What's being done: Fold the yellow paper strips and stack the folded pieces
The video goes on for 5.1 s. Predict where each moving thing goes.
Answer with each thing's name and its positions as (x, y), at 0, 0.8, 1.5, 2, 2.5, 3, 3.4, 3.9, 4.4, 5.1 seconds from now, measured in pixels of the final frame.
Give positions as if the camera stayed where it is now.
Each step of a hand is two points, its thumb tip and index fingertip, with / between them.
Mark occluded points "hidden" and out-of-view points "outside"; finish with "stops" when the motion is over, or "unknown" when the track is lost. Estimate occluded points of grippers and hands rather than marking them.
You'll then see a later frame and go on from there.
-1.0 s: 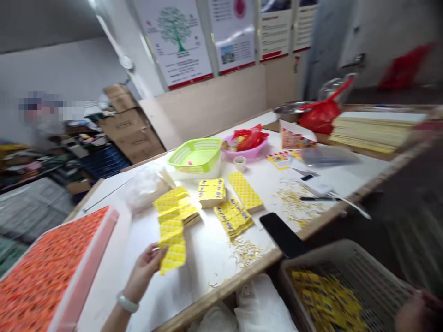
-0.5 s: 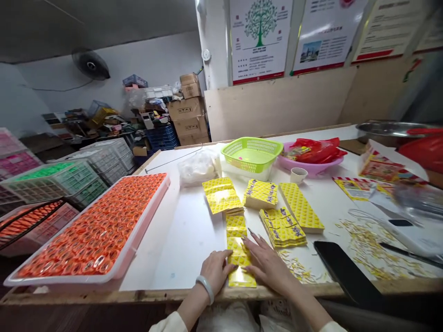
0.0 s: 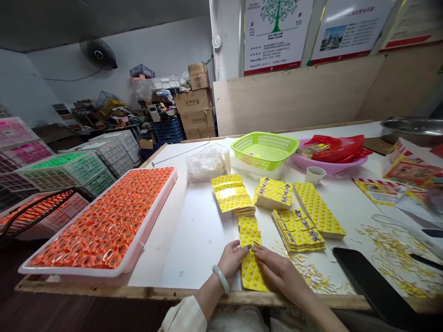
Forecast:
yellow patterned paper strip: (251, 254) (267, 260) (268, 264) (264, 281) (271, 286) (274, 289) (253, 258) (244, 242) stops
slotted yellow divider card: hidden hidden hidden hidden hidden hidden (295, 228) (300, 227) (283, 255) (277, 269)
left hand: (251, 244)/(246, 239) (257, 251)/(256, 246) (258, 259)/(254, 250) (250, 241)/(251, 253) (253, 245)/(250, 257) (265, 254)/(261, 267) (242, 232)/(238, 236) (249, 237)/(238, 217) (268, 248)/(255, 216) unknown
right hand: (260, 263)/(252, 251) (269, 262)/(269, 242) (276, 247)/(267, 244) (269, 252)/(267, 234) (270, 251)/(265, 237) (270, 252)/(253, 257) (293, 225)/(306, 217) (317, 223)/(312, 223) (305, 250)/(304, 222) (284, 255)/(276, 234)

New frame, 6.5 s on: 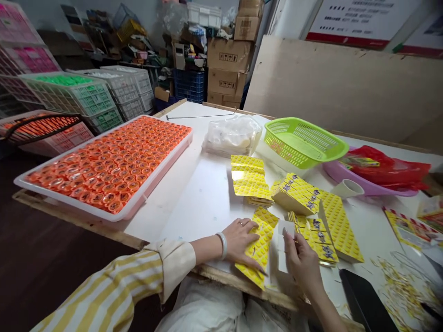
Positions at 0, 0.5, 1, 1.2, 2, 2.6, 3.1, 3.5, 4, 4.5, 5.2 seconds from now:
yellow patterned paper strip: (260, 247) (262, 245) (262, 245) (260, 245) (255, 234) (259, 250) (259, 252) (256, 253) (256, 253) (257, 257) (257, 259)
slotted yellow divider card: (284, 245) (284, 241) (278, 247) (273, 245) (268, 239) (278, 243) (275, 246) (273, 243) (273, 242) (275, 252) (275, 254)
left hand: (261, 268)/(259, 238) (272, 252)/(265, 246) (271, 254)/(266, 253) (267, 253)/(264, 252) (263, 253)/(264, 255) (266, 240)/(262, 236) (265, 238)/(263, 239) (263, 236)/(263, 236) (261, 233)/(268, 232) (264, 238)/(276, 224) (266, 255)/(280, 230)
right hand: (285, 235)/(289, 247) (284, 233)/(288, 244) (276, 239)/(281, 245) (272, 238)/(278, 245) (269, 244)/(273, 249) (275, 242)/(283, 248) (274, 239)/(280, 246) (271, 237)/(278, 244) (271, 235)/(277, 243) (271, 260)/(286, 261) (270, 265)/(275, 278)

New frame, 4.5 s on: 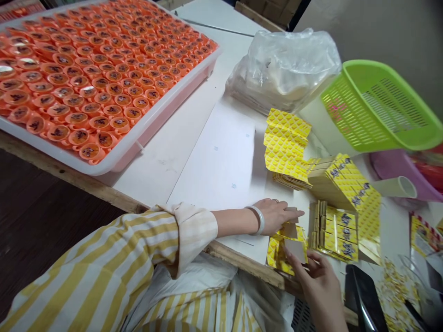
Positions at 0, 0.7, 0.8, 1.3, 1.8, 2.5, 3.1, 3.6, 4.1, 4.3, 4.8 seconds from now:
yellow patterned paper strip: (278, 249) (277, 253) (275, 252) (279, 253) (282, 249) (282, 247) (284, 246) (290, 246) (287, 247) (289, 249) (283, 247)
slotted yellow divider card: (293, 242) (294, 245) (292, 242) (291, 245) (286, 242) (285, 240) (286, 240) (291, 238) (289, 239) (292, 241) (287, 242)
left hand: (283, 224)/(303, 212) (283, 242)/(308, 220) (284, 241)/(308, 221) (289, 248)/(308, 221) (283, 245)/(299, 226) (281, 243)/(284, 242) (278, 242)/(286, 236) (279, 238)/(294, 234) (279, 239)/(287, 241) (282, 242)/(288, 243) (264, 266)/(293, 244)
right hand: (289, 250)/(300, 250) (285, 254)/(287, 266) (285, 254)/(284, 263) (290, 264)/(288, 262) (291, 259)/(289, 245) (296, 257)/(286, 246) (295, 254)/(290, 248) (296, 252)/(297, 241) (295, 249)/(298, 240) (297, 252)/(301, 243) (294, 268)/(302, 243)

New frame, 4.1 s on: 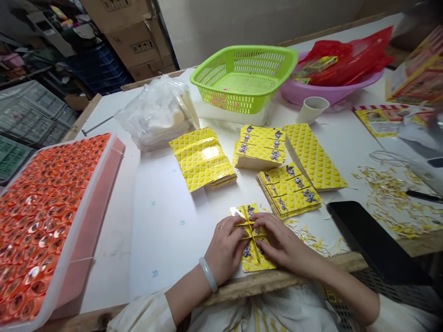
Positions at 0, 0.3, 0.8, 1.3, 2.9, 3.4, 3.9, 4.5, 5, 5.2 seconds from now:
yellow patterned paper strip: (252, 243) (253, 244) (246, 246) (248, 235) outside hidden hidden hidden hidden hidden
yellow patterned paper strip: hidden hidden hidden hidden (206, 151) (201, 158) (228, 221) (244, 239) (252, 257) (252, 257)
left hand: (244, 240)/(250, 236) (245, 241)/(251, 238) (249, 277)/(254, 237) (250, 262)/(254, 229) (201, 181)/(205, 171) (194, 180)/(197, 182) (227, 268)/(242, 257) (229, 234)/(225, 221) (251, 233)/(248, 215) (226, 239)/(222, 219)
right hand: (261, 238)/(253, 230) (261, 241)/(255, 232) (268, 259)/(253, 233) (256, 250)/(248, 231) outside unknown

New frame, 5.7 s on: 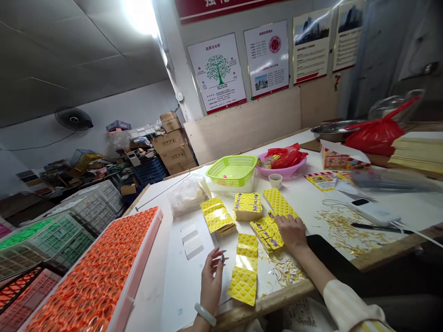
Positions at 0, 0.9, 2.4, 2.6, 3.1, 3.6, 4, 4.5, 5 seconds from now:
yellow patterned paper strip: (245, 268) (245, 268) (245, 268) (247, 269) (255, 291) (256, 293) (252, 293) (257, 300) (255, 310)
slotted yellow divider card: (269, 231) (270, 230) (279, 269) (276, 264) (269, 269) (263, 277) (267, 282) (278, 296) (268, 311)
left hand: (222, 259)/(219, 248) (223, 259)/(220, 249) (239, 245)/(238, 243) (248, 242)/(234, 247) (234, 244)/(236, 247) (239, 250)/(239, 261) (231, 245)/(219, 239) (234, 251)/(237, 248) (248, 261)/(254, 261)
right hand: (280, 219)/(277, 222) (270, 237)/(273, 231) (274, 256)/(275, 263) (267, 250)/(269, 250) (261, 250)/(261, 249) (255, 255)/(258, 267) (257, 259)/(259, 271) (260, 271)/(263, 285) (253, 284)/(262, 302)

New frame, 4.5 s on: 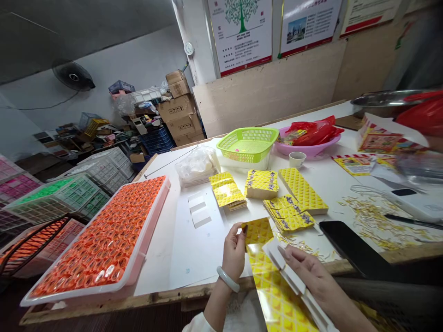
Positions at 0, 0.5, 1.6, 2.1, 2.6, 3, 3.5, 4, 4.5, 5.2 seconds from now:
yellow patterned paper strip: (270, 279) (265, 287) (273, 264) (274, 252) (279, 256) (312, 232) (258, 234) (266, 234) stops
slotted yellow divider card: (294, 279) (279, 289) (282, 261) (288, 252) (287, 255) (331, 242) (271, 249) (280, 225) (270, 227) (270, 232)
slotted yellow divider card: hidden hidden hidden hidden hidden hidden hidden hidden (275, 214) (302, 227)
left hand: (248, 229)/(249, 226) (264, 242)/(269, 241) (276, 249)/(275, 242) (254, 230)/(275, 232) (279, 240)/(273, 229) (301, 241)/(300, 232) (234, 232)/(238, 228) (270, 245)/(263, 240) (267, 241)/(266, 245) (264, 233)/(253, 215)
right hand: (280, 255)/(280, 268) (268, 266)/(275, 282) (276, 241)/(273, 248) (283, 233)/(282, 243) (281, 237)/(280, 248) (327, 223)/(322, 229) (257, 234)/(265, 246) (279, 215)/(285, 225) (266, 221)/(272, 223) (266, 226)/(273, 225)

